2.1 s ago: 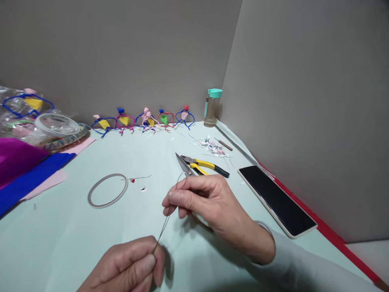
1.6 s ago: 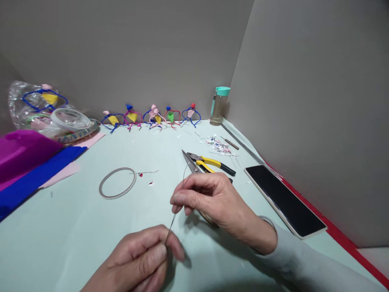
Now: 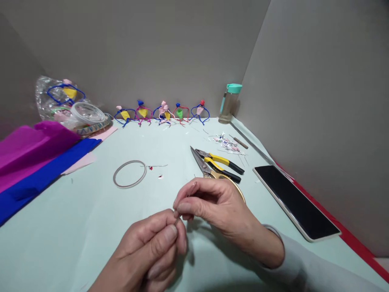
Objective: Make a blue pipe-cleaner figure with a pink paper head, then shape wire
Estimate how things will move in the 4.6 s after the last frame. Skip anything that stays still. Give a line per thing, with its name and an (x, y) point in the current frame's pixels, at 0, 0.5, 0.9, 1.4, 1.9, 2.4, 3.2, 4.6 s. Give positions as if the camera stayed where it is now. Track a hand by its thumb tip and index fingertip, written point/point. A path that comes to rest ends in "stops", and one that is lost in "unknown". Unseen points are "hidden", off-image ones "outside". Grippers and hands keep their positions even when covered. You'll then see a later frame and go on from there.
thin folded metal wire: (177, 218) (182, 216) (177, 218) (178, 230) (181, 229) (178, 226) stops
left hand: (183, 223)/(183, 251) (186, 217)/(191, 241) (175, 219)/(182, 237) (177, 227)/(183, 254) (183, 230)/(185, 260) (179, 227)/(180, 250) (180, 227)/(180, 249) (181, 228)/(174, 250)
right hand: (169, 207)/(176, 211) (176, 201)/(182, 211) (180, 196)/(170, 189) (180, 205)/(178, 204) (178, 208)/(180, 204) (175, 206)/(181, 207) (179, 201)/(182, 205) (187, 184)/(186, 206)

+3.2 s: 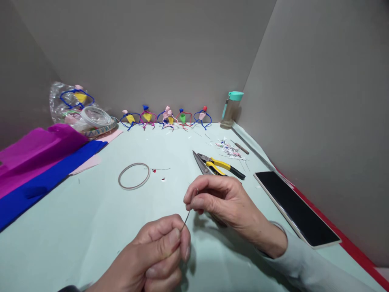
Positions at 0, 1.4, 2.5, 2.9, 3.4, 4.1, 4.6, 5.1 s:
thin folded metal wire: (184, 225) (185, 225) (180, 220) (183, 224) (183, 222) (195, 219) (187, 215) (185, 214)
left hand: (185, 226)/(185, 248) (186, 228)/(179, 249) (184, 222)/(180, 246) (185, 225)/(182, 247) (184, 219)/(193, 241) (197, 235)/(200, 265) (195, 223)/(197, 245) (192, 229)/(195, 248)
right hand: (185, 201)/(188, 206) (193, 186)/(191, 207) (190, 186)/(178, 193) (183, 200)/(187, 218) (186, 192)/(191, 209) (208, 160)/(206, 173) (183, 191)/(187, 205) (183, 193)/(186, 202)

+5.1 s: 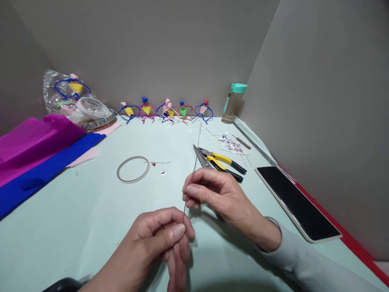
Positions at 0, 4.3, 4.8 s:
thin folded metal wire: (185, 208) (186, 194) (196, 191)
right hand: (183, 186)/(186, 196) (208, 156)/(199, 170) (221, 150)/(208, 168)

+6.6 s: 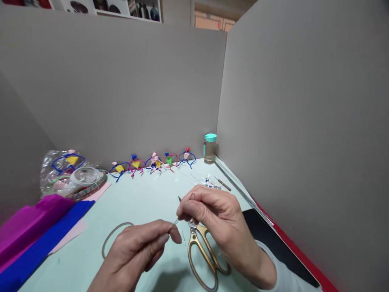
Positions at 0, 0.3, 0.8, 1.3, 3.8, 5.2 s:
thin folded metal wire: (174, 225) (172, 228) (174, 236) (176, 232) (187, 243) outside
yellow and black pliers: (204, 220) (204, 220) (204, 220) (204, 220) hidden (202, 212)
left hand: (172, 230)/(177, 249) (171, 233)/(177, 254) (179, 237)/(181, 258) (181, 232)/(184, 256) unknown
right hand: (182, 200)/(177, 223) (181, 210)/(177, 222) (182, 208)/(181, 224) (181, 202)/(182, 212) (187, 223)/(187, 233) (209, 225)/(209, 219)

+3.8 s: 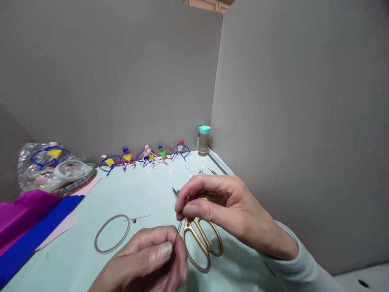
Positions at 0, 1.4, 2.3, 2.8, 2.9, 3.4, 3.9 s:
thin folded metal wire: (179, 228) outside (130, 199) (135, 201) (138, 203) (156, 205) (159, 211)
yellow and black pliers: hidden (195, 203) (192, 192) (185, 221) (194, 221) (196, 224) (190, 230)
right hand: (179, 209)/(179, 218) (202, 214)/(202, 208) (195, 203)/(197, 192) (186, 260)/(167, 223) (180, 259)/(169, 224) (194, 239)/(178, 223) (199, 245)/(179, 211)

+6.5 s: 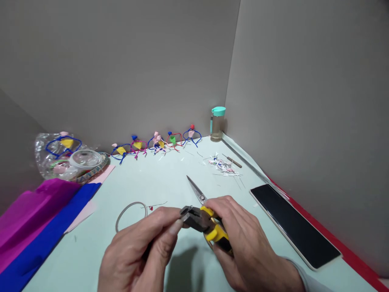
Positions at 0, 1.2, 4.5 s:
right hand: (218, 232)/(204, 212) (224, 239)/(204, 212) (222, 236)/(205, 208)

